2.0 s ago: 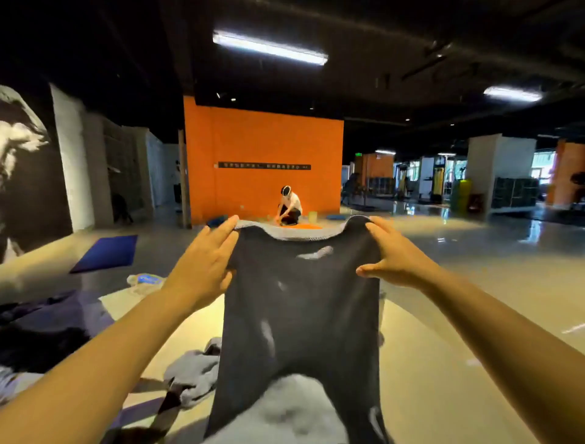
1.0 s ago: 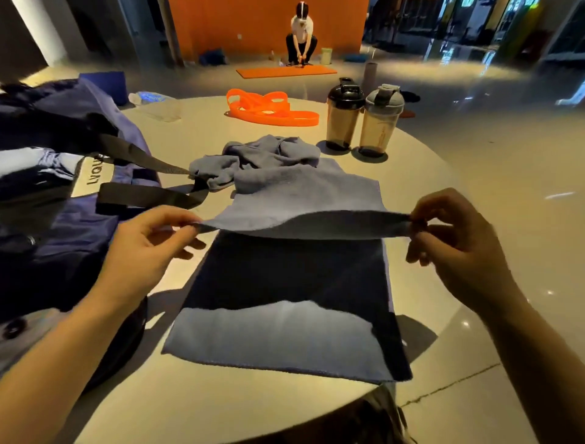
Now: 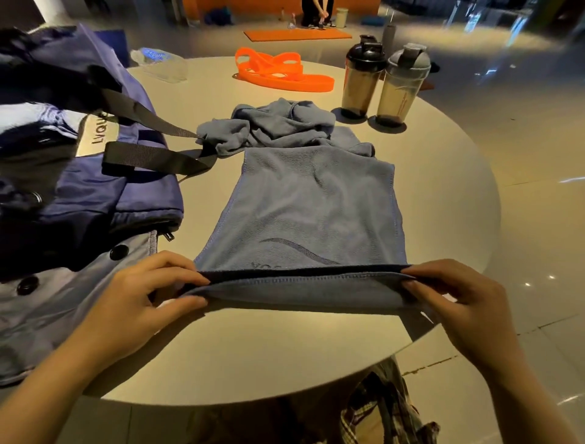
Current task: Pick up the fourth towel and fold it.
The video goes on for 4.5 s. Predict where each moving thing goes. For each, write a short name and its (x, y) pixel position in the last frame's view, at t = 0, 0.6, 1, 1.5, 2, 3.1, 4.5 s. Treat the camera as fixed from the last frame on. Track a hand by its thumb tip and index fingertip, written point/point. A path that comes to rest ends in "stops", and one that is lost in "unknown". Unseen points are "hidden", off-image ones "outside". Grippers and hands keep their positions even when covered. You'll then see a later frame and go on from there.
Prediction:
grey-blue Yoga Fitness towel: (309, 229) (315, 204) (345, 91) (371, 71) (433, 92) (331, 222) (363, 218)
left hand: (205, 299)/(214, 279) (202, 198)/(209, 185) outside unknown
right hand: (411, 282)/(396, 264) (443, 174)/(438, 176) outside outside unknown

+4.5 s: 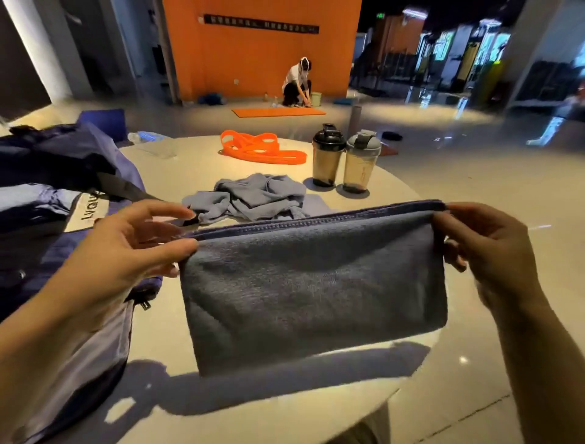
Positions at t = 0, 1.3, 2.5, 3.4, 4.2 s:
grey-blue Yoga Fitness towel: (315, 284) (289, 319) (324, 297) (317, 306) (352, 313)
left hand: (196, 254)/(197, 213) (225, 342)/(227, 287) (343, 352)/(349, 301) (330, 374)/(330, 322) (315, 243)/(303, 234)
right hand: (436, 209)/(434, 203) (276, 309)/(274, 274) (363, 287)/(360, 266) (364, 296)/(360, 281) (418, 241)/(394, 235)

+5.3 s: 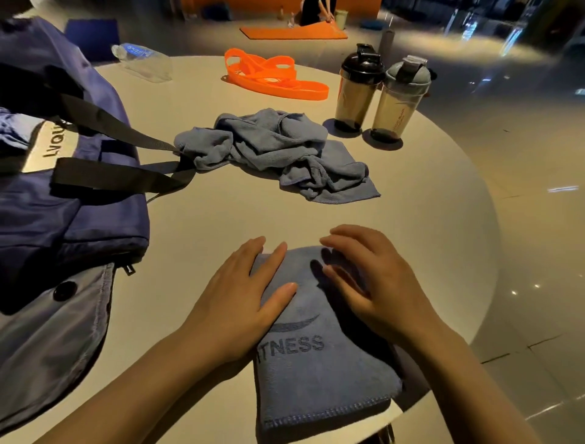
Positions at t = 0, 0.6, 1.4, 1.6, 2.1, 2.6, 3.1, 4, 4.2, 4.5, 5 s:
grey-blue Yoga Fitness towel: (318, 339) (274, 317) (321, 322) (335, 311) (120, 254) outside (46, 219) (121, 287) (191, 284) (323, 305) (351, 302)
left hand: (288, 284)/(281, 232) (261, 282)/(253, 220) (330, 337)/(334, 258) (359, 344)/(358, 267) (149, 301)/(113, 188) outside (45, 233)/(3, 162) (126, 253)/(114, 196) (199, 289)/(197, 199) (314, 283)/(321, 251) (311, 242)/(316, 218)
right hand: (324, 265)/(321, 240) (272, 331)/(277, 263) (342, 318)/(326, 269) (352, 308)/(336, 246) (138, 230)/(123, 168) outside (43, 216)/(23, 144) (195, 245)/(186, 224) (236, 224)/(214, 220) (339, 271)/(364, 221) (360, 245)/(372, 210)

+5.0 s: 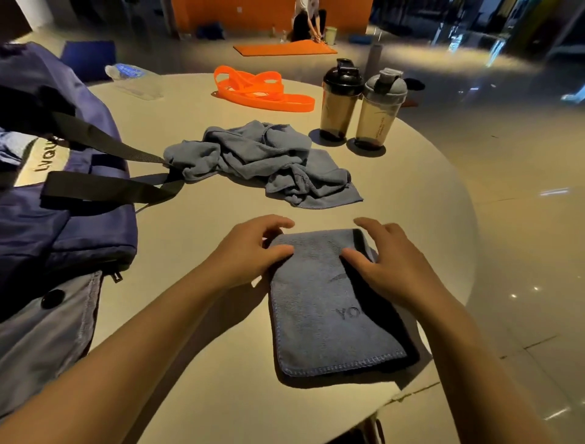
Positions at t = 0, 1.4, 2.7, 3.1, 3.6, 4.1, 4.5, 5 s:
grey-blue Yoga Fitness towel: (334, 302) (339, 301) (348, 258) (308, 303) (307, 298) (310, 303) (321, 306) (280, 312)
left hand: (294, 244)/(299, 222) (309, 320)/(307, 225) (300, 247)/(308, 220) (261, 266)/(257, 230) (263, 275)/(262, 240) (301, 292)/(315, 249) (317, 338)/(310, 242) (279, 309)/(286, 217)
right hand: (341, 247)/(353, 213) (350, 351)/(351, 302) (375, 253)/(386, 200) (322, 280)/(333, 238) (323, 305)/(324, 309) (321, 305)/(307, 302) (330, 296)/(354, 278) (287, 381)/(287, 318)

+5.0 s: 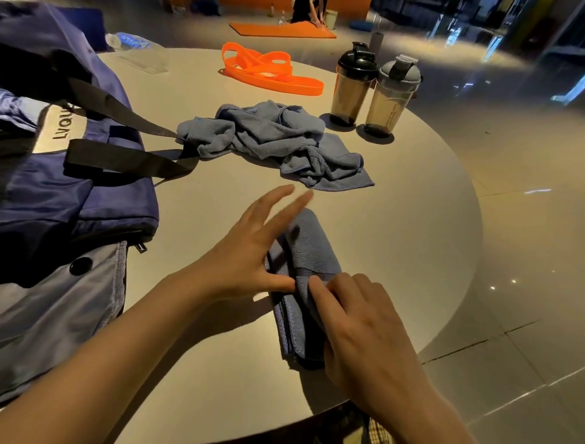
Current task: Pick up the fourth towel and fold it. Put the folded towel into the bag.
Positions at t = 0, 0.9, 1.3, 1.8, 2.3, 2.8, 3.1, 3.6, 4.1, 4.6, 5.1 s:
grey-blue Yoga Fitness towel: (306, 284) (234, 202) outside outside outside outside outside outside (66, 141) (104, 142) (104, 143)
navy duffel bag: (64, 151) (64, 151) (64, 151) (64, 151) (64, 151) (46, 231) (47, 226) (77, 217) (50, 213) (37, 208) (35, 209)
left hand: (305, 281)/(316, 194) (251, 224)/(191, 136) outside outside outside outside outside outside (56, 114)/(44, 61) (108, 135)/(81, 109) (71, 123)/(72, 115)
right hand: (310, 347)/(311, 290) (240, 207)/(271, 163) (22, 147)/(25, 124) (42, 187)/(58, 155) (31, 204)/(80, 145) (94, 105)/(86, 63) (142, 105)/(67, 63) (137, 93)/(135, 72) (132, 82)/(99, 45) (136, 77)/(97, 39) (132, 75)/(90, 34)

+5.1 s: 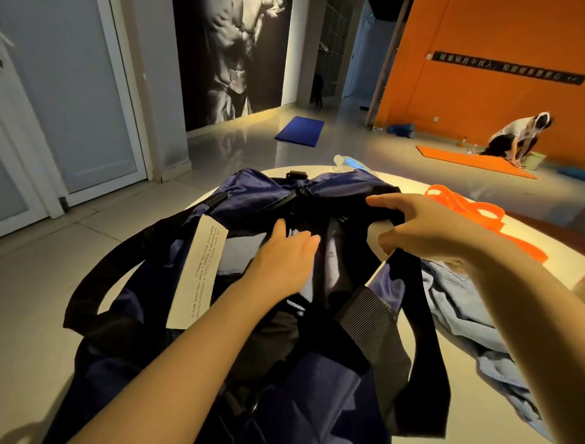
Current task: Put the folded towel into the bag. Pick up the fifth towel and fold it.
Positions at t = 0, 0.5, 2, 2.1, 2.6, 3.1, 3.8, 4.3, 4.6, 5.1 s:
grey-blue Yoga Fitness towel: (322, 270) (295, 248) (327, 247) (332, 247) (341, 255) (323, 246) (296, 232) stops
navy duffel bag: (251, 307) (249, 306) (254, 310) (255, 308) (257, 308) (256, 303) (251, 292) (239, 250) stops
left hand: (308, 246)/(307, 234) (325, 264)/(319, 253) (338, 280)/(347, 233) (347, 276)/(350, 233) (357, 276)/(351, 239) (333, 279)/(321, 281) (272, 306)/(266, 274) (272, 257)/(272, 246) (410, 384)/(411, 356) (447, 425)/(434, 367)
right hand: (379, 234)/(359, 192) (383, 228)/(362, 191) (396, 222)/(373, 207) (397, 228)/(373, 212) (388, 236)/(373, 208) (371, 243)/(372, 197) (309, 320)/(339, 273) (323, 299)/(336, 265) (462, 336)/(482, 313) (579, 395)/(576, 363)

